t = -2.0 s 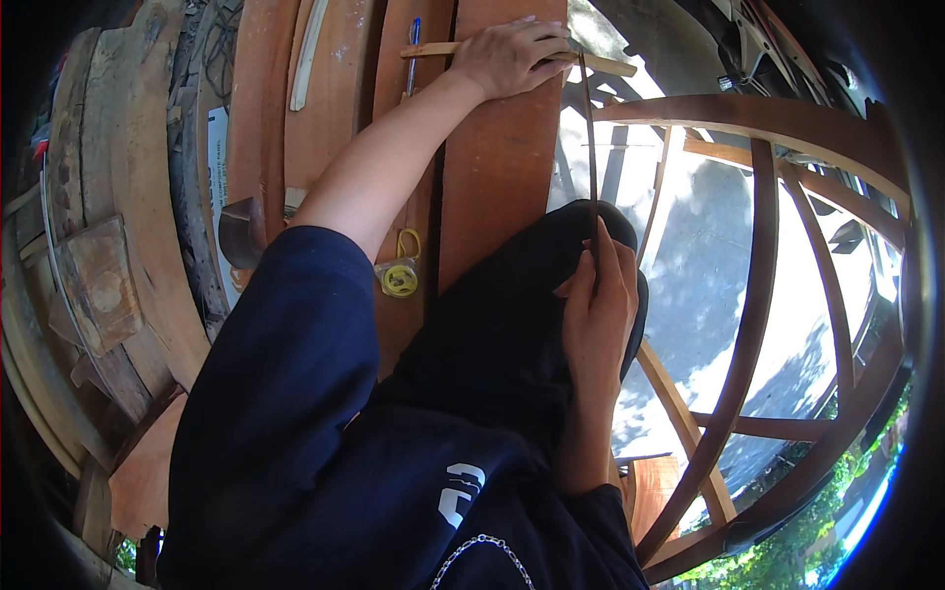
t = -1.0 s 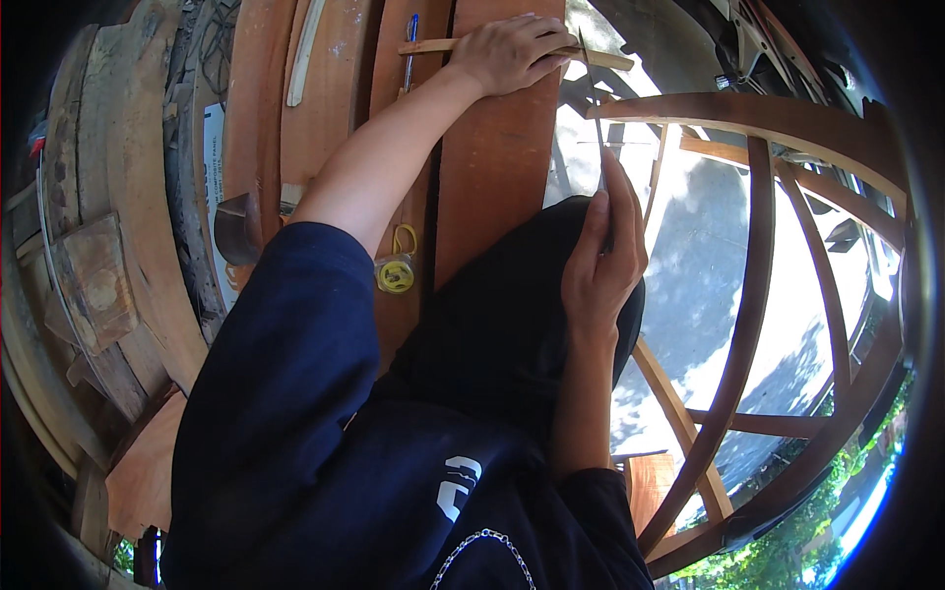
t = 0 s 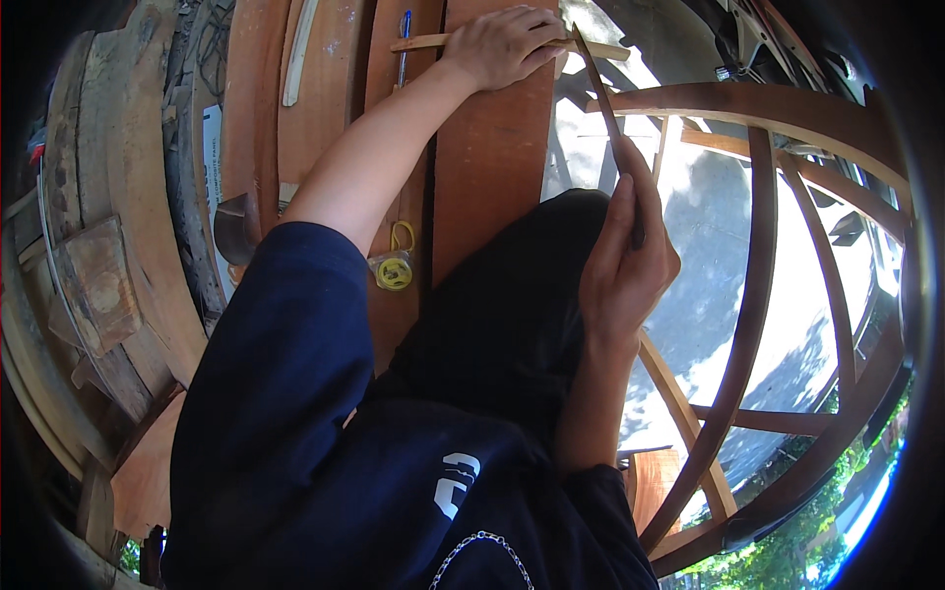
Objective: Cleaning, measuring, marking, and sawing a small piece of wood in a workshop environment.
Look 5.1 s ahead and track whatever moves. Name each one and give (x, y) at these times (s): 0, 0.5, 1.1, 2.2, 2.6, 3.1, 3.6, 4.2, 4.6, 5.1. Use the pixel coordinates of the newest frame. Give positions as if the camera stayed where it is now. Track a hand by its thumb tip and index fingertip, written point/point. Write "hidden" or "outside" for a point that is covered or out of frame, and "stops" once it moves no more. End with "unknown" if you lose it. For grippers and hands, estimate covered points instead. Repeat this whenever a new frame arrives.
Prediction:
hand saw: (610, 118) (608, 117) (609, 119) (608, 111) (609, 112) (610, 115) (606, 107) (605, 90) (608, 89) (615, 88)
right hand: (623, 179)/(632, 138) (627, 173)/(629, 135) (627, 173)/(634, 133) (621, 164)/(625, 127) (620, 168)/(624, 135) (624, 167)/(627, 126) (620, 141)/(621, 111) (616, 136)/(616, 102) (623, 116)/(621, 88) (633, 114)/(628, 92)

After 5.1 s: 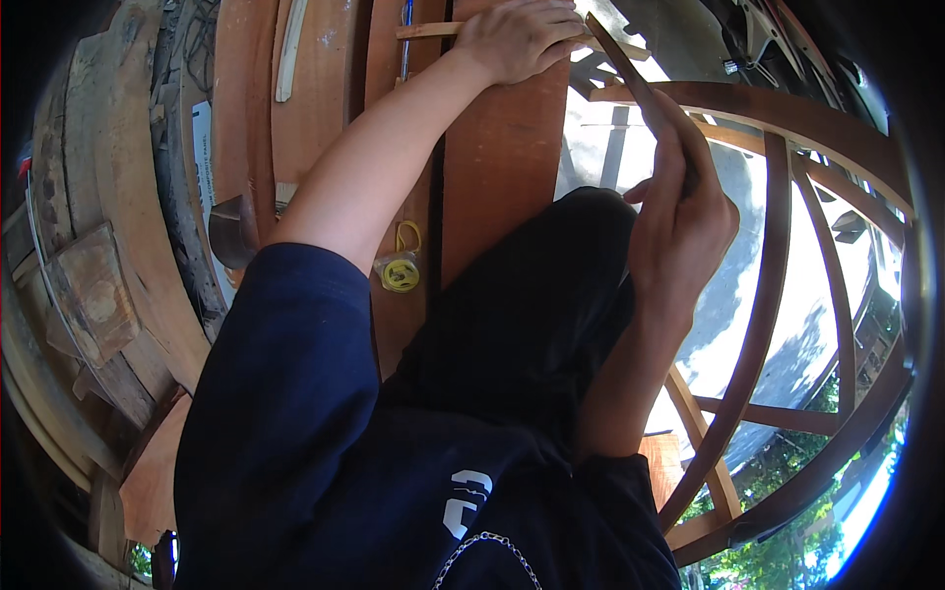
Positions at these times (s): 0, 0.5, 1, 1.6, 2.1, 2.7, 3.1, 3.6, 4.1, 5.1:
hand saw: (642, 93) (618, 73) (643, 108) (619, 112) (613, 95) (619, 106) (617, 104) (619, 104) (616, 101) (602, 46)
right hand: (662, 123)/(656, 97) (638, 110)/(637, 81) (650, 169)/(657, 132) (627, 175)/(633, 139) (625, 151)/(628, 118) (630, 166)/(635, 130) (629, 165)/(632, 130) (626, 169)/(632, 134) (626, 144)/(629, 108) (609, 109)/(613, 76)

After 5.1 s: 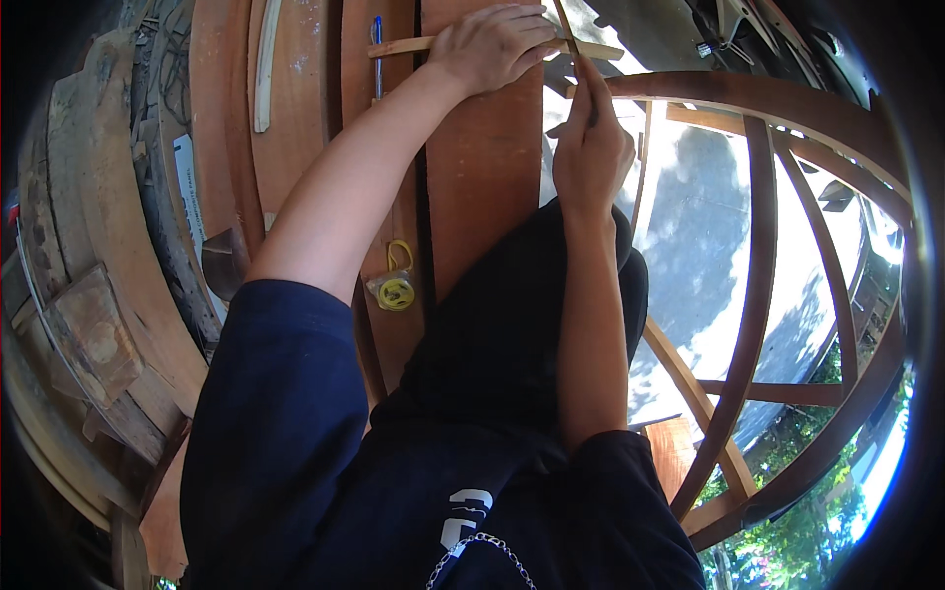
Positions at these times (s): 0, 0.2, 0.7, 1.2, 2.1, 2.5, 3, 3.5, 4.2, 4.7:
hand saw: (573, 49) (580, 89) (578, 53) (585, 84) (579, 62) (581, 71) (576, 53) (578, 57) (573, 37) (581, 47)
right hand: (585, 112)/(587, 78) (590, 120)/(591, 87) (598, 107)/(596, 78) (599, 119)/(598, 88) (590, 125)/(596, 96) (596, 165)/(610, 95) (592, 131)/(601, 60) (598, 150)/(607, 85) (599, 113)/(597, 51) (624, 110)/(605, 67)

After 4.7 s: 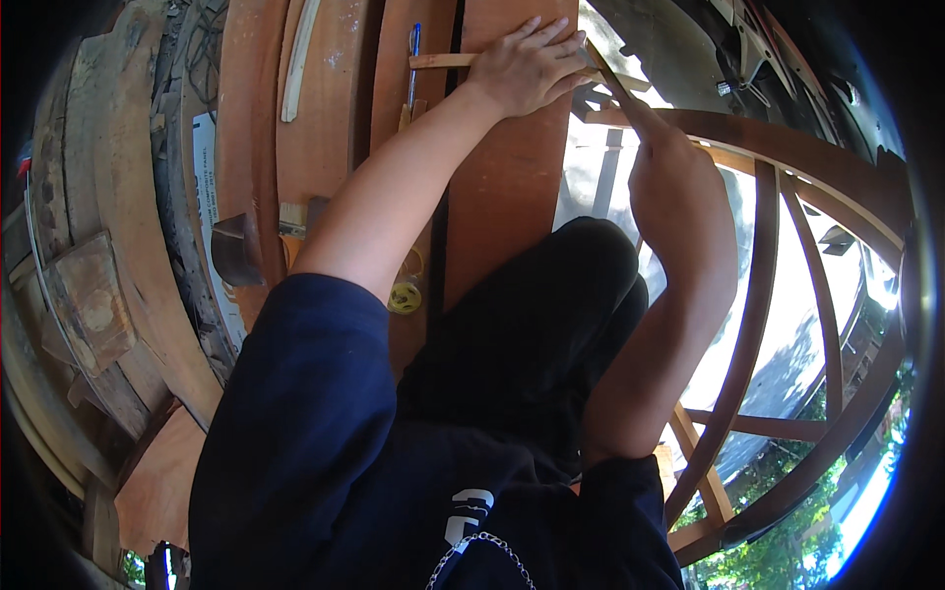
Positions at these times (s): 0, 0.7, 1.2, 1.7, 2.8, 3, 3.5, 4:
hand saw: (613, 83) (611, 76) (610, 70) (607, 69) (604, 57) (603, 56) (602, 58) (604, 68)
right hand: (645, 147)/(632, 103) (646, 130)/(633, 107) (633, 110)/(628, 97) (628, 111)/(629, 101) (620, 111)/(623, 101) (616, 104)/(618, 95) (616, 115)/(611, 86) (615, 118)/(620, 89)

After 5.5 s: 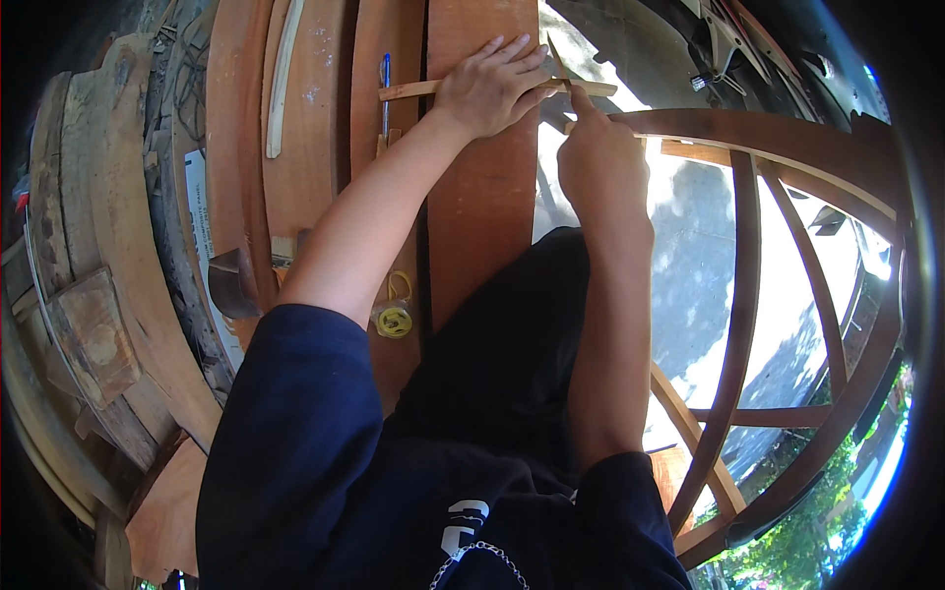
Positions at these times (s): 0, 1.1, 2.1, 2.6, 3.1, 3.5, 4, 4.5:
right hand: (588, 144)/(589, 107) (600, 176)/(598, 122) (605, 195)/(600, 133) (593, 175)/(588, 111) (595, 175)/(587, 111) (591, 178)/(583, 115) (593, 178)/(587, 116) (596, 172)/(590, 113)

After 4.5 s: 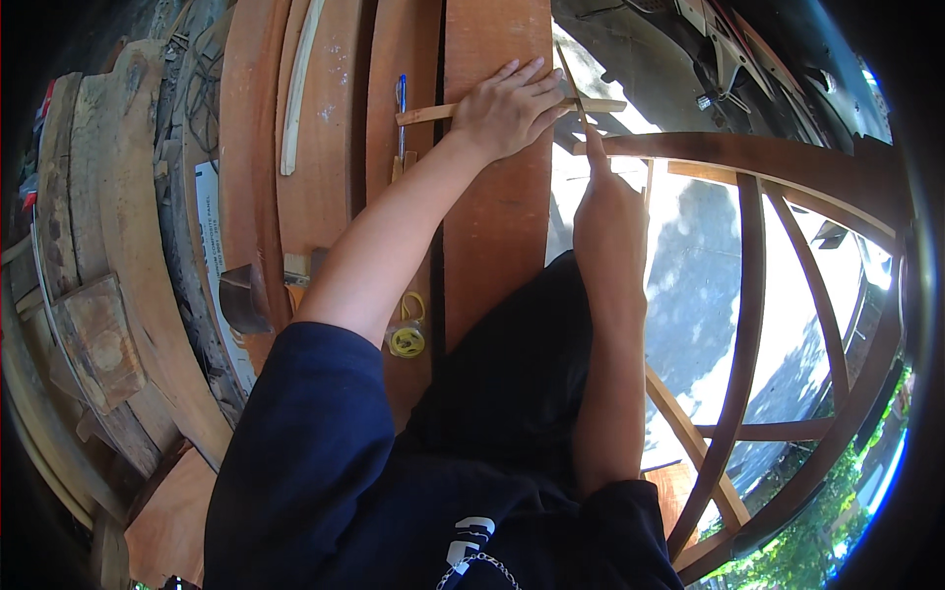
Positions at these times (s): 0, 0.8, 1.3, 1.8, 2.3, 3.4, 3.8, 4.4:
hand saw: (579, 106) (592, 122) (589, 116) (578, 100) (577, 100) (584, 130) (582, 133) (580, 139)
left hand: (561, 109)/(554, 89) (561, 109)/(556, 88) (566, 111)/(562, 88) (565, 110)/(564, 85) (569, 119)/(565, 93) (568, 130)/(559, 107) stops
right hand: (608, 198)/(603, 139) (634, 203)/(616, 153) (640, 177)/(617, 134) (624, 154)/(604, 127) (617, 150)/(601, 128) (573, 221)/(589, 164) (567, 222)/(597, 167) (569, 208)/(567, 196)

